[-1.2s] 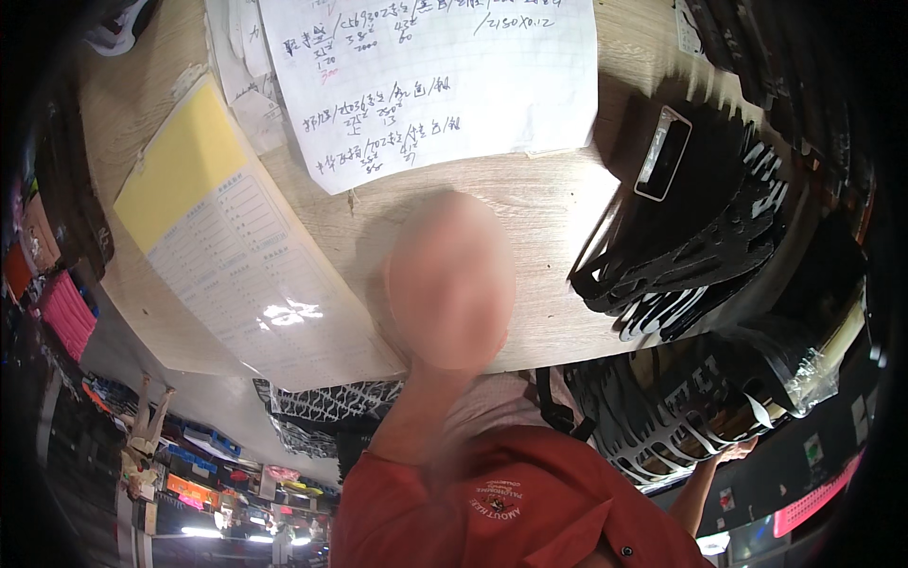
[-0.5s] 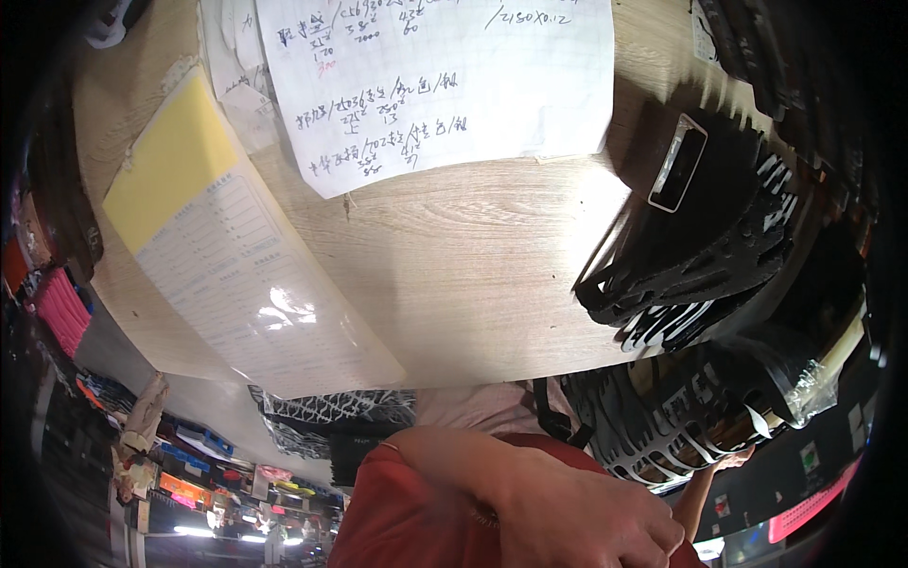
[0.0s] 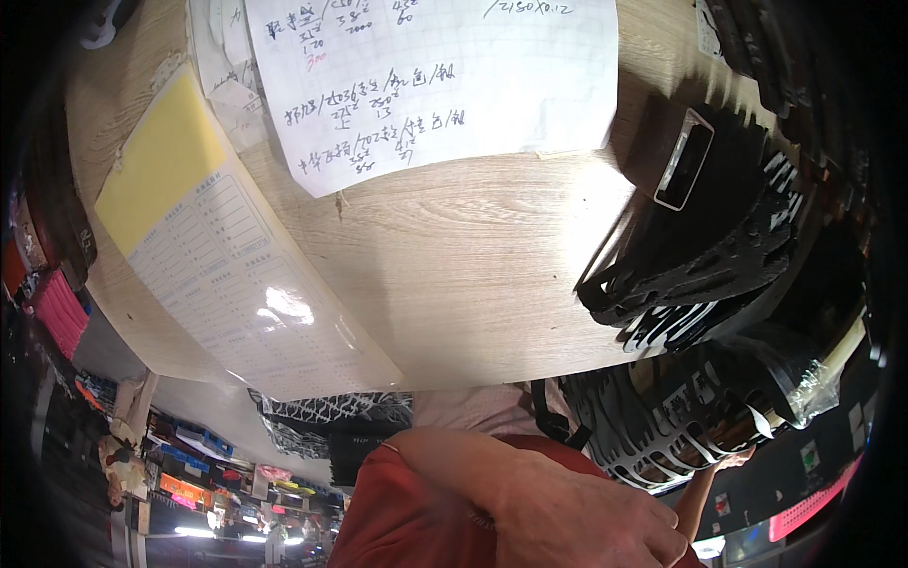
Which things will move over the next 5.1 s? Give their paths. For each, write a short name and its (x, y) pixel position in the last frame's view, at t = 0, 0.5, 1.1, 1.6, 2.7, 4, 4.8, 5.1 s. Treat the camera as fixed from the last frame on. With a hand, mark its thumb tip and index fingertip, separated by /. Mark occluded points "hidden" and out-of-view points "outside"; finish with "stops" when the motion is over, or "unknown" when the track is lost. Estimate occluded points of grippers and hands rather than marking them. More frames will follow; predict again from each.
right hand: (727, 422)/(755, 441) (730, 422)/(755, 440) (734, 422)/(755, 437) (739, 422)/(757, 435) (744, 422)/(751, 435) (746, 429)/(753, 440) (736, 412)/(745, 424) (741, 401)/(748, 407)

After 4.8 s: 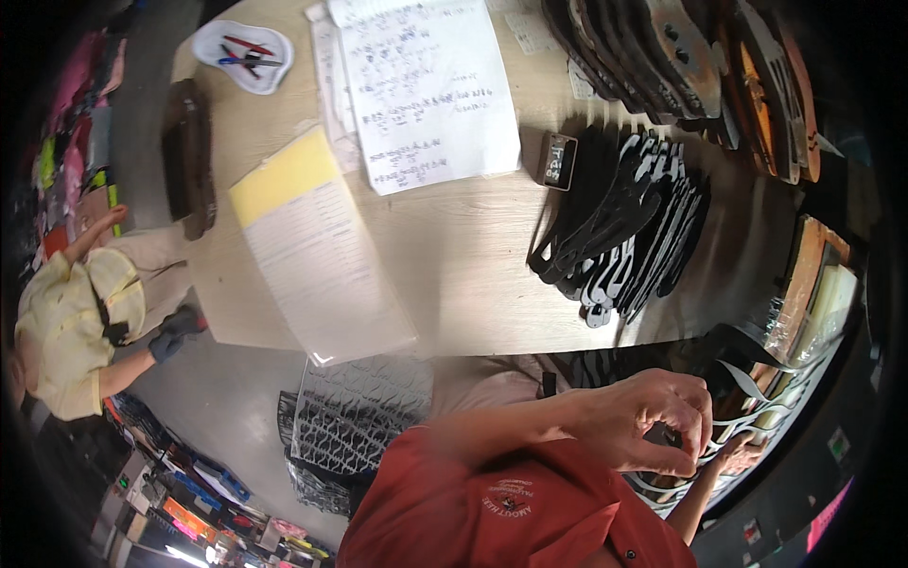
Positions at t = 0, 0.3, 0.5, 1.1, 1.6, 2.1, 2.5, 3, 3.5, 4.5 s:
left hand: (682, 479)/(684, 464) (700, 502)/(698, 489) (697, 504)/(695, 491) (685, 505)/(680, 490) (684, 505)/(679, 489) (683, 497)/(679, 478) (667, 495)/(672, 477) (685, 473)/(685, 455) (729, 264)/(716, 223) (690, 403)/(689, 388)
right hand: (754, 428)/(766, 440) (756, 415)/(766, 421) (755, 402)/(766, 410) (749, 388)/(770, 392) (750, 389)/(771, 394) (749, 391)/(770, 396) (738, 402)/(763, 408) (733, 407)/(759, 413) (735, 418)/(757, 423) (738, 421)/(756, 426)

